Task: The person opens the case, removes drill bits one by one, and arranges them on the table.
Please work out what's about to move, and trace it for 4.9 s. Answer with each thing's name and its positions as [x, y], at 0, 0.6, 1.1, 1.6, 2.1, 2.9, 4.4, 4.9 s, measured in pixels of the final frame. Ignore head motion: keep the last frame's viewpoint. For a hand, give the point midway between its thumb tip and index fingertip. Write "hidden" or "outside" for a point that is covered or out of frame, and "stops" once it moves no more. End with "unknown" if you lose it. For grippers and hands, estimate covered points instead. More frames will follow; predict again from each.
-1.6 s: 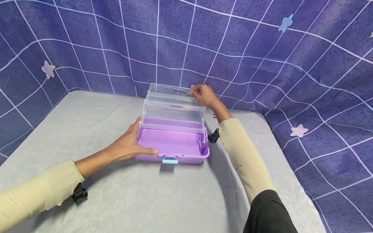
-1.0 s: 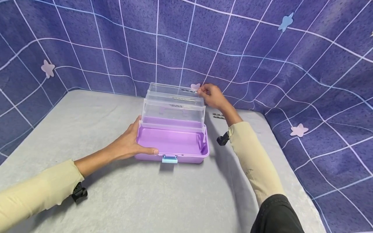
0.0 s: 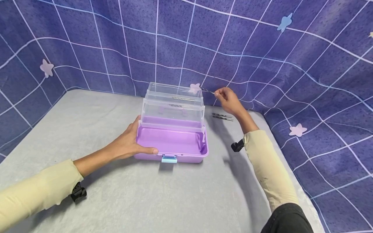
dark twist drill bit: [208, 91] [220, 102] [221, 117] [221, 121] stops
right hand: [212, 94] [222, 105] [224, 118] [224, 123] [224, 121] [226, 118] [192, 91] [185, 94]

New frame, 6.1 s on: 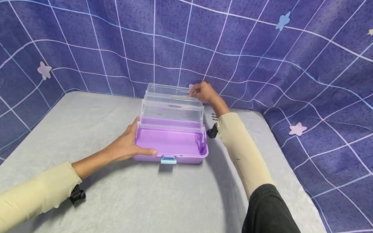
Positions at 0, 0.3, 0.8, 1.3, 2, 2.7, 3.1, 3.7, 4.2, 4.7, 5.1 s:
thin silver drill bit: [181, 96] [182, 93] [187, 92] [190, 91] [198, 92] [206, 96] [213, 99] [218, 104] [222, 116] [223, 123] [222, 124]
right hand: [186, 95] [189, 94] [192, 94] [196, 92] [203, 94] [212, 98] [218, 100] [225, 106] [228, 118] [229, 123] [229, 125]

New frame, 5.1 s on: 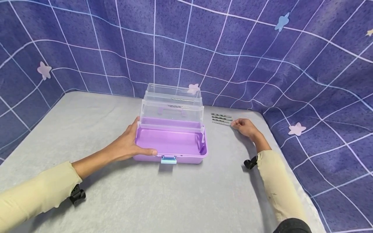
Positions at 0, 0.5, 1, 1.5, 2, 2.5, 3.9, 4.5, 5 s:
right hand: [229, 126] [228, 125] [228, 125] [228, 119] [218, 110] [209, 101] [189, 102] [191, 101] [196, 100]

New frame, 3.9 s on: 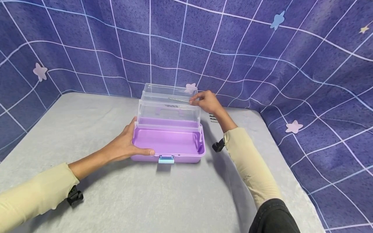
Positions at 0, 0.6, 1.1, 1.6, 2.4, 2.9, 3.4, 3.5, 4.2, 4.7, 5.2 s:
thin silver drill bit: [182, 103] [183, 100] [188, 99] [193, 98] [208, 99] [215, 105] [220, 117] [221, 120] [220, 124] stops
right hand: [186, 101] [188, 101] [193, 100] [200, 99] [215, 101] [223, 107] [227, 119] [227, 121] [226, 125] stops

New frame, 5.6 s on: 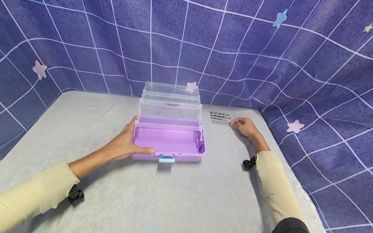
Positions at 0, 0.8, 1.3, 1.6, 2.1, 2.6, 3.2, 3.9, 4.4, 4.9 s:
thin silver drill bit: hidden hidden hidden hidden hidden hidden [181, 104] [184, 100] [189, 98] [197, 98]
right hand: [227, 124] [223, 115] [213, 108] [209, 103] [200, 98] [190, 98] [184, 102] [188, 99] [194, 97] [202, 99]

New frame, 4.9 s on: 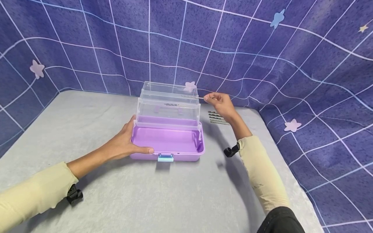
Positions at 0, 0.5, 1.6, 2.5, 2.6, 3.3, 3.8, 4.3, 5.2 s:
thin silver drill bit: [195, 98] [203, 99] [219, 117] [219, 126] stops
right hand: [201, 99] [209, 101] [225, 119] [226, 126] [226, 126] [226, 125] [220, 117] [213, 110] [199, 99]

